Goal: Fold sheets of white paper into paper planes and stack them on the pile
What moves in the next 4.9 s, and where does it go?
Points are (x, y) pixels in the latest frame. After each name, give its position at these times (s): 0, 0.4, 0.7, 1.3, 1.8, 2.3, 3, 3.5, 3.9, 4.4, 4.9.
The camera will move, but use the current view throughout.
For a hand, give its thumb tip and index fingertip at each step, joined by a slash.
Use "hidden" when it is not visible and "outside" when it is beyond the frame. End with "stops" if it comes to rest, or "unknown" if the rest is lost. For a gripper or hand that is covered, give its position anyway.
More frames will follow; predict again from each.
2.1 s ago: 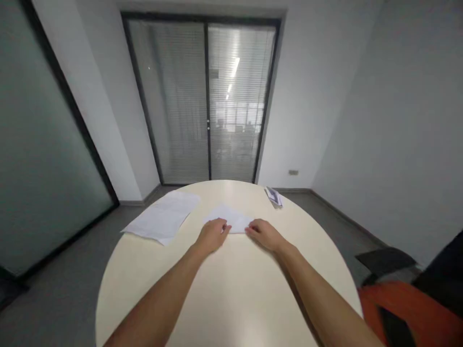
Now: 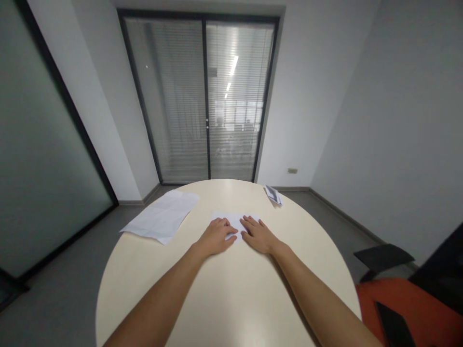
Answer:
white paper sheet being folded: (234, 225) (233, 229) (229, 237) (231, 242) (232, 237) (234, 233) (237, 229) (238, 226) (238, 221) (235, 222) (235, 224)
left hand: (236, 236)/(238, 232) (235, 239)/(239, 233) (234, 239)/(238, 231) (236, 247)/(242, 233) (232, 234)/(238, 228) (232, 235)/(236, 231) (239, 261)/(242, 237) (240, 245)/(240, 236) (233, 228)/(232, 232) (228, 225)/(228, 227) (226, 228)/(226, 224)
right hand: (243, 233)/(241, 220) (243, 233)/(238, 222) (240, 241)/(235, 225) (246, 229)/(242, 221) (243, 229)/(238, 223) (244, 229)/(239, 223) (250, 225)/(246, 223) (250, 227)/(243, 225) (248, 226)/(245, 227) (245, 231)/(250, 238) (243, 235)/(239, 233)

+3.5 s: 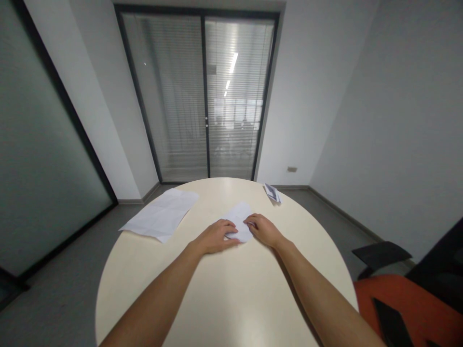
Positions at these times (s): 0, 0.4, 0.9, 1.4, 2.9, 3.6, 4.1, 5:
left hand: (239, 243)/(239, 234) (233, 226)/(232, 230) (228, 223)/(227, 225) (225, 226)/(226, 222) (232, 233)/(230, 220) (230, 230)/(229, 218) (232, 235)/(235, 224) (231, 234)/(232, 221)
right hand: (249, 225)/(243, 223) (247, 224)/(244, 225) (244, 229)/(250, 236) (242, 233)/(238, 231) (237, 239)/(234, 223) (237, 233)/(235, 225) stops

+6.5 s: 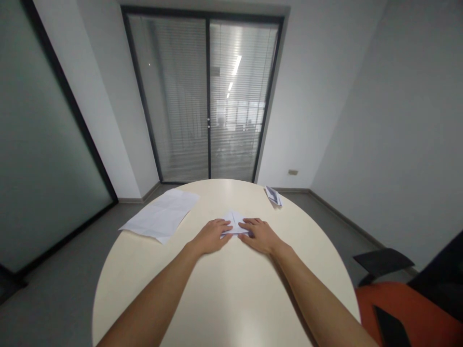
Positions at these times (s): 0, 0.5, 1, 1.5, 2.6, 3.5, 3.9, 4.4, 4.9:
white paper sheet being folded: (235, 225) (235, 226) (234, 228) (236, 230) (234, 229) (235, 228) (234, 228) (237, 239) (237, 236)
left hand: (231, 235)/(234, 228) (225, 231)/(227, 232) (222, 226)/(223, 228) (218, 229)/(229, 223) (237, 242)/(239, 227) (236, 239)/(237, 228) (234, 235)/(232, 228) (234, 242)/(238, 233) (240, 250)/(242, 235)
right hand: (241, 235)/(239, 224) (248, 233)/(243, 229) (250, 228)/(249, 231) (252, 227)/(247, 224) (237, 235)/(234, 222) (240, 235)/(240, 219) (238, 241)/(236, 225) (243, 237)/(237, 225) (242, 234)/(238, 222)

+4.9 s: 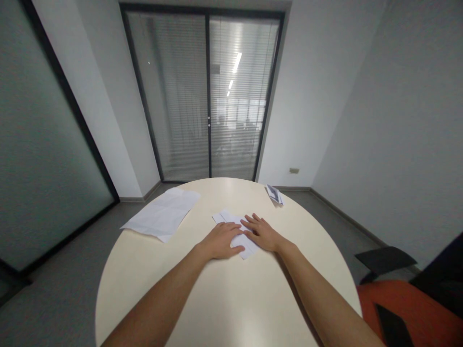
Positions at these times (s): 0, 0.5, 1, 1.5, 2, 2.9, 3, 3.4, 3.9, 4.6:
white paper sheet being folded: (239, 234) (235, 223) (238, 220) (238, 219) (240, 221) (238, 214) (238, 215) (238, 224) (243, 226) (238, 237)
left hand: (243, 249)/(244, 234) (237, 240)/(237, 228) (236, 238)/(237, 230) (232, 231)/(236, 231) (229, 231)/(233, 229) (219, 213)/(221, 208) (220, 213)/(221, 207) (220, 220)/(221, 214) (231, 231)/(237, 230) (235, 240)/(239, 228)
right hand: (244, 232)/(240, 220) (244, 236)/(239, 225) (250, 235)/(242, 229) (245, 234)/(241, 227) (249, 226)/(246, 227) (254, 216)/(253, 215) (255, 215)/(254, 211) (254, 219)/(257, 211) (258, 220)/(255, 212) (246, 236)/(238, 225)

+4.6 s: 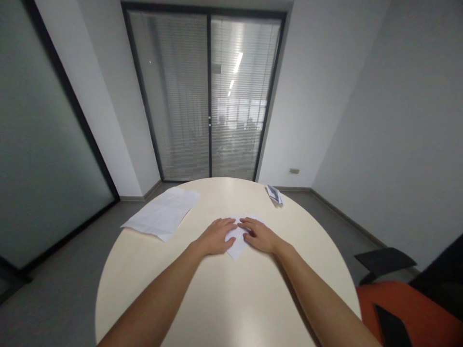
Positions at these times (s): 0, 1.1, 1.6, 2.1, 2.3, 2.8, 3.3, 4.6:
white paper sheet being folded: (237, 236) (236, 220) (230, 216) (230, 216) (229, 216) (230, 216) (230, 216) (237, 216)
right hand: (245, 236)/(238, 224) (244, 228)/(239, 226) (241, 236)/(237, 229) (242, 233)/(239, 230) (243, 232)/(239, 230) (247, 234)/(240, 231) (245, 228)/(243, 230) (243, 238)/(233, 236)

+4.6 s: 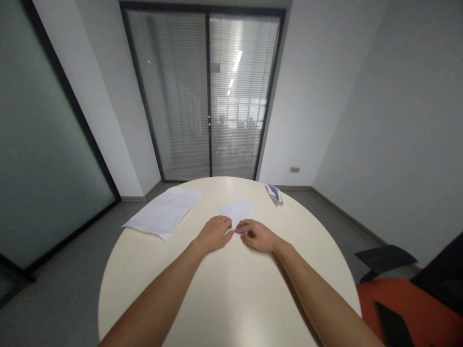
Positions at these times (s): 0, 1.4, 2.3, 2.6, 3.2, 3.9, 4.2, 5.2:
white paper sheet being folded: (237, 215) (239, 222) (242, 236) (245, 237) (248, 239) (248, 239) (247, 239) (243, 233)
left hand: (233, 231)/(233, 228) (226, 227)/(230, 223) (233, 239)/(240, 227) (236, 243)/(243, 232) (238, 246)/(245, 234) (237, 246)/(245, 234) (237, 246)/(244, 234) (233, 239)/(238, 225)
right hand: (243, 237)/(234, 234) (242, 235)/(235, 231) (243, 231)/(237, 221) (254, 222)/(251, 220) (260, 219)/(257, 215) (259, 219)/(257, 216) (259, 220)/(254, 216) (260, 220)/(256, 220)

